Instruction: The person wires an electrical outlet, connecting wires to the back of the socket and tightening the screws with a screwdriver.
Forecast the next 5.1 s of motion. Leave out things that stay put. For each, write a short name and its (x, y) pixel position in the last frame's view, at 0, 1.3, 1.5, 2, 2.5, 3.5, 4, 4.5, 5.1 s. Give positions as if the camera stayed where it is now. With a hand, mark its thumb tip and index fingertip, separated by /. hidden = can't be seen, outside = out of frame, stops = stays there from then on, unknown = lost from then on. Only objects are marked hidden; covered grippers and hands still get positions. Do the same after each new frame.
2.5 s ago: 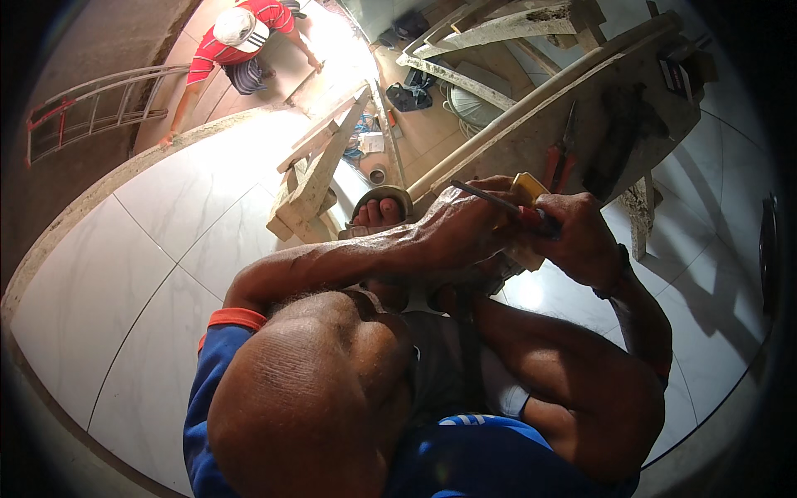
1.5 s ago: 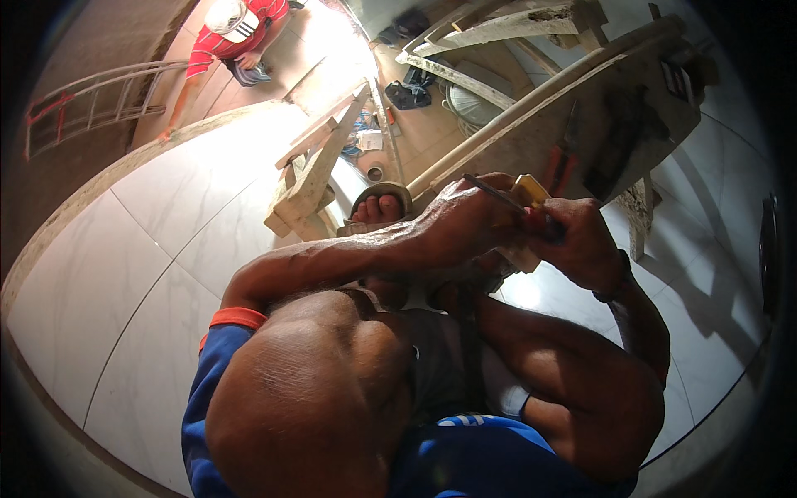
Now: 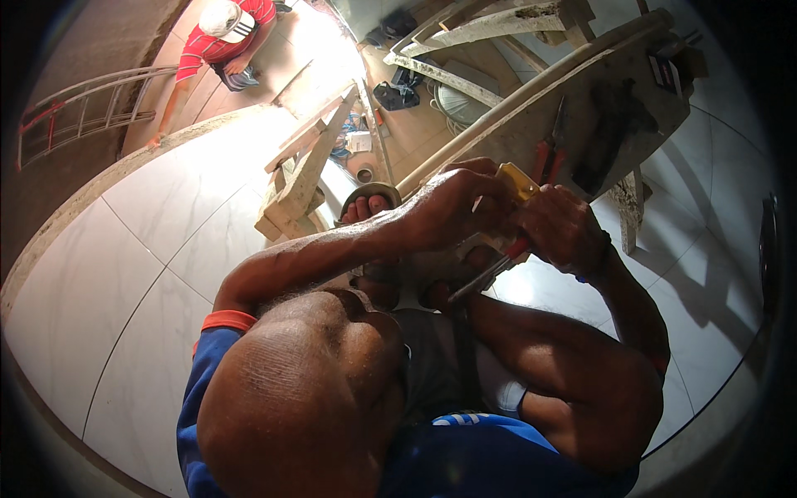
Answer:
screwdriver with clear and red handle: (513, 250) (511, 242) (519, 230) (520, 221) (535, 204) (569, 243) (570, 241) (569, 247) (568, 248)
right hand: (523, 229)/(525, 220) (518, 228)/(521, 217) (519, 229)/(523, 214) (519, 219)/(532, 205) (532, 211)/(540, 189) (598, 270)/(594, 241) (602, 266)/(606, 244) (596, 270)/(604, 249) (593, 274)/(607, 258)

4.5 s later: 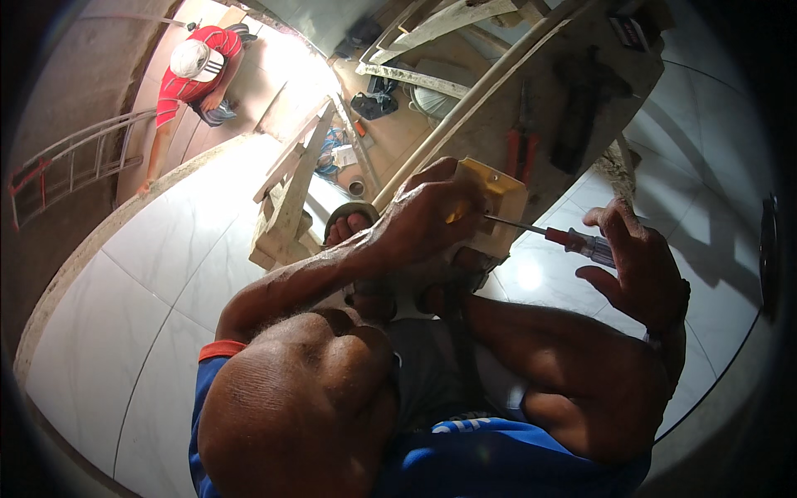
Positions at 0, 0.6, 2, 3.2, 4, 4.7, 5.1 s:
yellowed square plastic fixture with white socket: (489, 205) (489, 210) (492, 201) (509, 183) (516, 190) (506, 191) (513, 198)
screwdriver with clear and red handle: (554, 235) (554, 236) (554, 239) (571, 230) (568, 248) (555, 249) (552, 243)
left hand: (474, 221)/(476, 206) (479, 222)/(480, 208) (480, 217)/(478, 201) (487, 199)/(489, 176) (495, 204)/(501, 185) (481, 205)/(495, 186) (498, 209)/(504, 187)
right hand: (587, 255)/(592, 232) (585, 259)/(597, 240) (578, 269)/(579, 239) (598, 255)/(579, 229) (585, 264)/(565, 239) (576, 262)/(549, 239) (573, 269)/(552, 234)

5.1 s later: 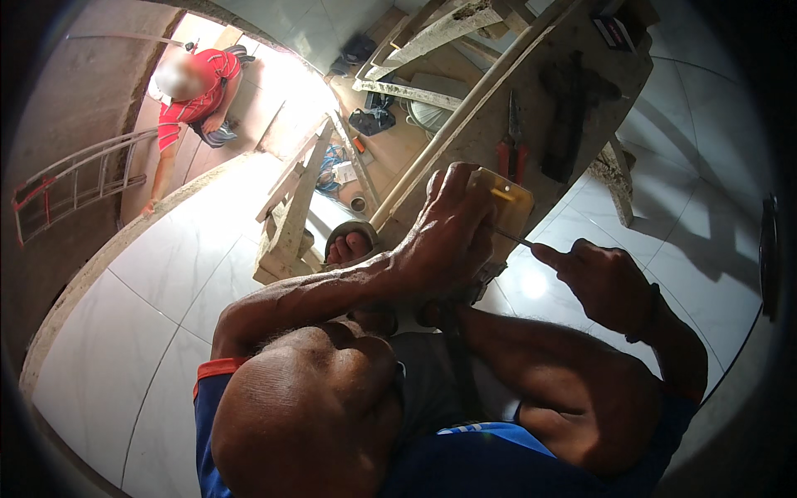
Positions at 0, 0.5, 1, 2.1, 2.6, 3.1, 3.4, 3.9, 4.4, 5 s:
yellowed square plastic fixture with white socket: (501, 212) (500, 217) (495, 218) (483, 203) (481, 231) (485, 233) (482, 230) (475, 238) (478, 241) (475, 232)
screwdriver with clear and red handle: (543, 253) (548, 271) (552, 251) (573, 234) (582, 250) (585, 261) (577, 264) (572, 266) (566, 262) (565, 261)
left hand: (487, 224)/(492, 202) (480, 238)/(492, 210) (478, 250)/(485, 193) (474, 262)/(468, 208) (473, 286)/(476, 223) (474, 289)/(476, 234) (467, 286)/(474, 232) (461, 296)/(467, 238) (467, 290)/(469, 242) (464, 284)/(467, 234)
right hand: (566, 277)/(542, 245) (565, 264)/(531, 253) (566, 273)/(550, 237) (607, 270)/(604, 224) (620, 277)/(625, 246) (622, 282)/(628, 264) (610, 295)/(616, 258) (607, 289)/(611, 271) (605, 291)/(610, 255) (608, 287)/(597, 265)

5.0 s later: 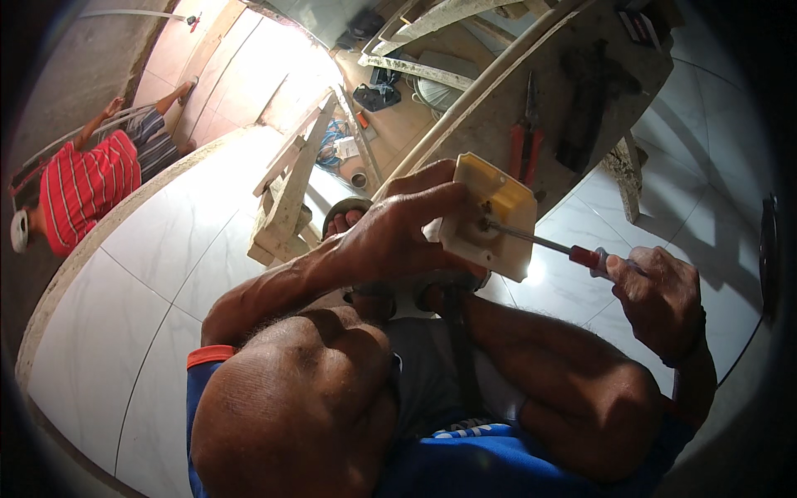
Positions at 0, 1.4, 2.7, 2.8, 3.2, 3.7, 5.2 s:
yellowed square plastic fixture with white socket: (487, 218) (471, 212) (467, 177) (472, 179) (475, 188) (478, 204) (473, 204)
screwdriver with clear and red handle: (579, 255) (560, 256) (575, 227) (581, 230) (577, 240) (590, 243) (568, 259)
left hand: (472, 274)/(478, 219) (450, 254)/(461, 211) (459, 230)/(449, 183) (465, 231)/(454, 184) (464, 234)/(456, 188) (473, 264)/(467, 201) (463, 261)/(464, 210)
right hand: (620, 287)/(614, 264) (595, 288)/(583, 246) (634, 279)/(641, 242) (645, 265)/(641, 242) (635, 261)/(623, 242) (662, 294)/(677, 268) (609, 287)/(595, 257)

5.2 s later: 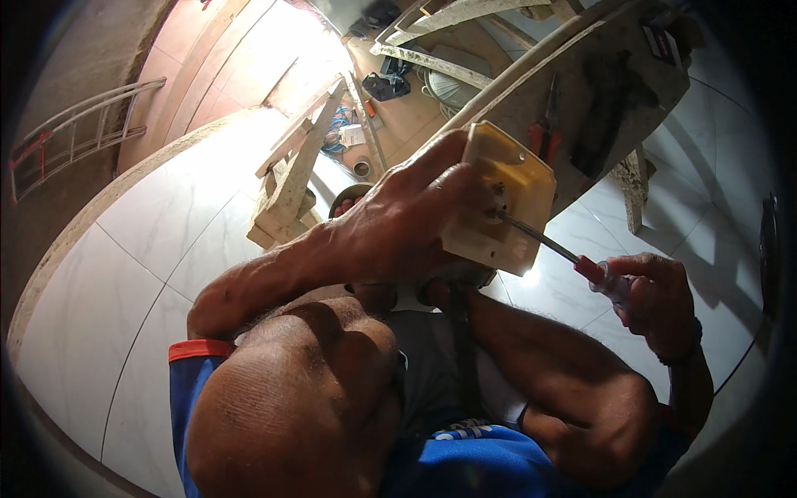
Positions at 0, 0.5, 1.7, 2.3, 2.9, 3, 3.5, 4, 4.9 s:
yellowed square plastic fixture with white socket: (498, 200) (495, 204) (501, 197) (505, 209) (525, 186) (526, 186) (509, 186) (507, 183) (506, 169)
screwdriver with clear and red handle: (583, 265) (584, 254) (589, 259) (590, 261) (600, 259) (604, 259) (609, 250) (614, 240) (628, 221)
left hand: (482, 258)/(491, 205) (482, 263)/(493, 201) (480, 254)/(491, 199) (487, 261)/(498, 205) (508, 238)/(515, 183) (508, 240)/(515, 186) (503, 243)/(495, 187) (503, 237)/(488, 178) (504, 232)/(488, 162)
right hand: (620, 296)/(608, 266) (623, 290)/(604, 272) (610, 293)/(611, 247) (610, 284)/(591, 255) (617, 260)/(591, 243) (642, 289)/(608, 253) (644, 313)/(646, 232) (666, 290)/(667, 246) (725, 283)/(708, 224)

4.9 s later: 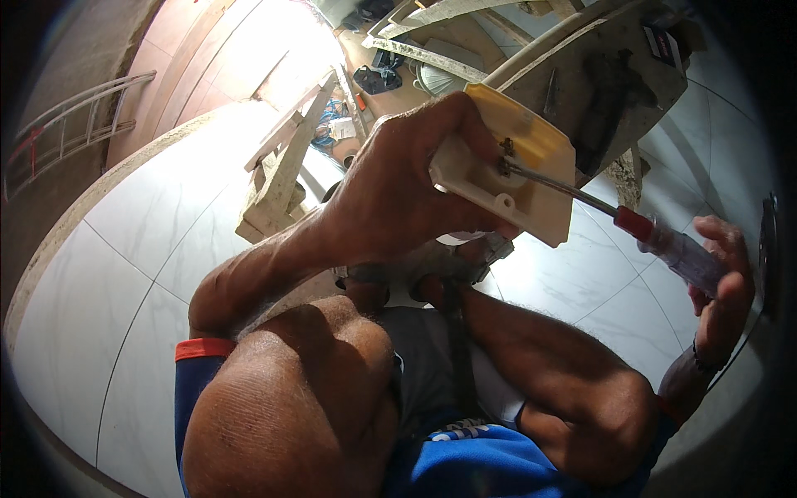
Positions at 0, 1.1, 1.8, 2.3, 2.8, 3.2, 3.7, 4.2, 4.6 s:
yellowed square plastic fixture with white socket: (506, 166) (480, 197) (483, 206) (491, 208) (491, 219) (485, 206) (482, 221) (473, 215) (472, 216)
screwdriver with clear and red handle: (625, 219) (591, 231) (600, 248) (593, 251) (583, 261) (566, 261) (572, 264) (564, 271) (557, 268)
left hand: (502, 230)/(487, 157) (463, 245)/(484, 182) (476, 268)/(487, 188) (477, 261)/(484, 206) (479, 270)/(491, 215) (469, 256)/(482, 206) (471, 275)/(482, 215) (460, 270)/(462, 218) (453, 263)/(469, 215)
right hand: (721, 285)/(704, 224) (627, 283)/(643, 239) (634, 296)/(659, 275) (644, 305)/(652, 250) (620, 294)/(615, 275) (612, 292)/(599, 266) (612, 297)/(596, 283) (598, 310)/(591, 275) (596, 299)/(581, 272)

